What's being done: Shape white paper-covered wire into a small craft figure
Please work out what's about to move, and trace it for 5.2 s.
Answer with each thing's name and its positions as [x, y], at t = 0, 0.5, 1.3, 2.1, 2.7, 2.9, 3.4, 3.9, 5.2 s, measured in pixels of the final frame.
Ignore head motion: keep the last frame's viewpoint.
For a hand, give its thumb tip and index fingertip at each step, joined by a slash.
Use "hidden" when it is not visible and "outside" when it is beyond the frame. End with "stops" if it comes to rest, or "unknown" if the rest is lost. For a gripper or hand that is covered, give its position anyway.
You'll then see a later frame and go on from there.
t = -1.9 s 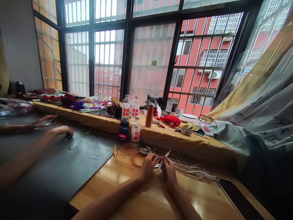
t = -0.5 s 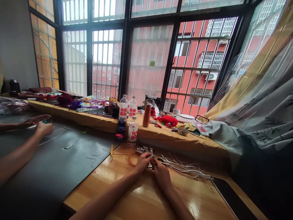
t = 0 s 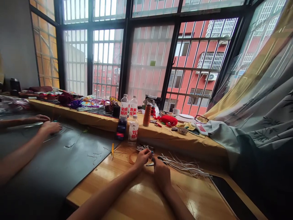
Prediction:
white paper-covered wire bundle: [152, 155] [152, 156] [153, 159] [151, 160] [152, 171] [153, 169] [153, 169] [151, 169] [160, 153]
left hand: [153, 151]/[150, 156] [152, 151]/[151, 156] [151, 151]/[151, 150] [150, 151]/[150, 156] [156, 159]/[157, 165] [155, 158]/[155, 163] [156, 160]/[156, 165] [157, 163]/[156, 168] [146, 143]/[148, 146]
right hand: [155, 162]/[151, 161] [155, 160]/[152, 162] [153, 161]/[150, 163] [153, 161]/[150, 163] [157, 159]/[155, 159] [157, 159]/[157, 158] [157, 159]/[157, 160] [156, 158]/[156, 159] [177, 156]/[178, 157]

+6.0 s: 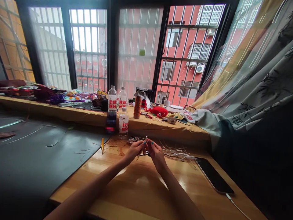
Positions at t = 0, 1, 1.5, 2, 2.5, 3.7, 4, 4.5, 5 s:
white paper-covered wire bundle: [146, 144] [147, 147] [148, 152] [144, 156] [138, 145] [135, 145] [136, 146] [136, 146] [141, 145]
left hand: [146, 143]/[146, 148] [147, 147]/[149, 153] [146, 146]/[145, 151] [143, 143]/[144, 146] [135, 134]/[135, 139] [132, 136]/[131, 139] [132, 136]/[131, 138] [134, 135]/[134, 137] [142, 143]/[143, 147]
right hand: [152, 143]/[148, 140] [148, 144]/[146, 143] [150, 145]/[147, 145] [143, 148]/[141, 150] [140, 151]/[140, 154] [140, 152]/[141, 156] [141, 151]/[143, 154] [137, 152]/[137, 156] [139, 152]/[139, 156]

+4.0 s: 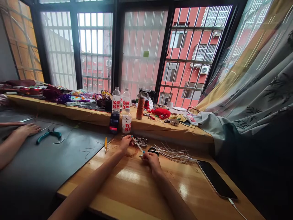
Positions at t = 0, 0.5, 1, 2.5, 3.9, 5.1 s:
white paper-covered wire bundle: [139, 146] [138, 146] [143, 146] [143, 144] [145, 143] [143, 146]
left hand: [134, 136]/[133, 138] [137, 136]/[137, 138] [145, 143]/[145, 148] [145, 144]/[143, 147] [146, 148]/[146, 149] [143, 147]/[144, 147]

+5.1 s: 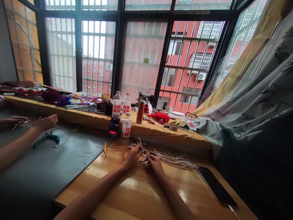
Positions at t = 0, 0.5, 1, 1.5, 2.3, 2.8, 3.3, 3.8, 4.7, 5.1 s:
white paper-covered wire bundle: [143, 151] [150, 155] [152, 162] [148, 161] [149, 161] [148, 160] [145, 156] stops
left hand: [143, 151]/[144, 152] [148, 153]/[151, 154] [149, 152]/[150, 154] [148, 152]/[148, 155] [150, 155]/[148, 155] [148, 153]/[146, 150] [146, 154]/[145, 154] [145, 154]/[144, 156] [146, 153]/[143, 156] [145, 152]/[144, 153]
right hand: [146, 156]/[145, 155] [152, 153]/[150, 152] [155, 150]/[152, 150] [151, 153]/[150, 151] [148, 155]/[146, 153] [146, 155]/[144, 154] [143, 157]/[140, 156] [143, 158]/[140, 158] [143, 157]/[142, 159] [142, 157]/[142, 161]

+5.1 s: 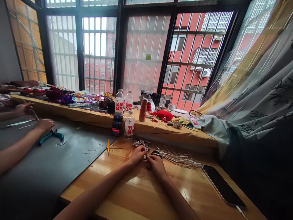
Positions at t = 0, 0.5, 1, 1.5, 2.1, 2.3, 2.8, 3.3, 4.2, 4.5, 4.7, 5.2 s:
white paper-covered wire bundle: [147, 154] [147, 153] [147, 153] [148, 154] [148, 154] [148, 151] [156, 152] [155, 153] [153, 147] [153, 147] [151, 147] [150, 149]
left hand: [148, 151]/[147, 151] [148, 151]/[147, 153] [150, 150]/[146, 152] [149, 149]/[147, 152] [149, 148]/[146, 151] [149, 147]/[147, 150] [154, 158]/[153, 153] [151, 157]/[155, 155] [151, 149]/[152, 152] [151, 150]/[152, 153] [151, 151]/[152, 153] [150, 153]/[149, 153]
right hand: [146, 156]/[146, 160] [147, 155]/[147, 160] [147, 155]/[147, 159] [147, 155]/[146, 158] [147, 155]/[145, 158] [147, 154]/[146, 155] [156, 150]/[157, 148] [156, 152]/[156, 151] [154, 152]/[154, 150] [153, 153]/[153, 150] [153, 153]/[152, 151] [149, 155]/[149, 154]

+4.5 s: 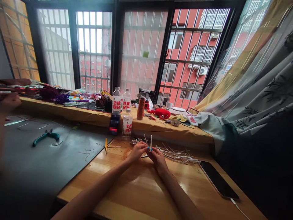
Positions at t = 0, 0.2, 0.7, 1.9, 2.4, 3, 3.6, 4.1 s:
white paper-covered wire bundle: [151, 145] [150, 145] [148, 147] stops
right hand: [151, 150]/[151, 148] [151, 151]/[151, 149] [147, 152]/[147, 152] [145, 154]/[145, 152] [144, 154]/[144, 159] [144, 154]/[144, 160] [145, 153]/[144, 156] [145, 154]/[143, 157]

